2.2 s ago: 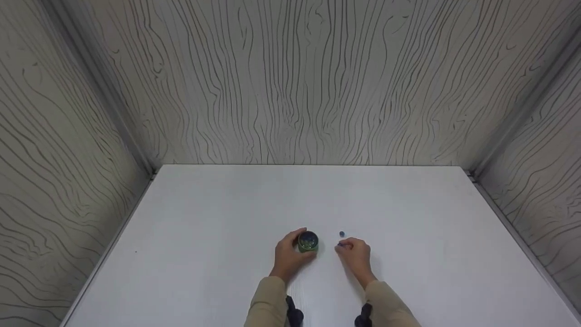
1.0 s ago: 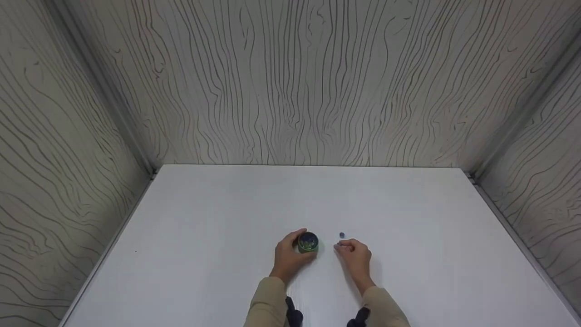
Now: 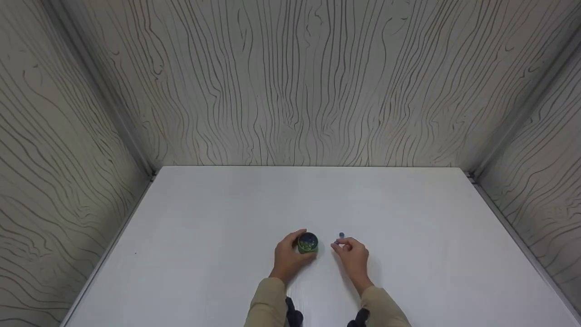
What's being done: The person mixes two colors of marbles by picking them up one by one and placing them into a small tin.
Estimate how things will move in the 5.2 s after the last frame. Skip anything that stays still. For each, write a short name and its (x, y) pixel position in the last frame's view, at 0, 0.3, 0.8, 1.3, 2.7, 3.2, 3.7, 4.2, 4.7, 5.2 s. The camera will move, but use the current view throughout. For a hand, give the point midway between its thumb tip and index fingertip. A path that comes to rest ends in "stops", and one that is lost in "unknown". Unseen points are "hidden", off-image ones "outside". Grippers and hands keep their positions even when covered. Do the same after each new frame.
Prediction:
small blue marble: (335, 243) (332, 243) (327, 241) (324, 239) (312, 238) (310, 238) (309, 238) hidden hidden hidden
right hand: (341, 251) (338, 250) (333, 248) (330, 247) (319, 245) (317, 246) (315, 246) (317, 246) (318, 247) (322, 245)

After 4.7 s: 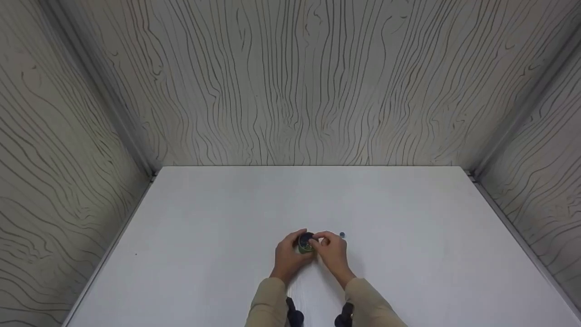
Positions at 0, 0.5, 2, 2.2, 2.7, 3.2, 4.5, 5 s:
right hand: (319, 246) (322, 245) (344, 245) stops

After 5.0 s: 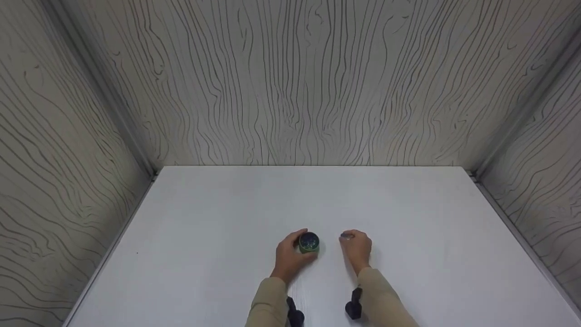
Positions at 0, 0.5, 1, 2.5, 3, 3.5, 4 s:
small blue marble: (343, 235) (343, 236) (344, 237) (337, 240) (335, 239) (331, 238) (328, 238)
right hand: (349, 243) (349, 244) (350, 244) (343, 247) (341, 246) (336, 246) (334, 245)

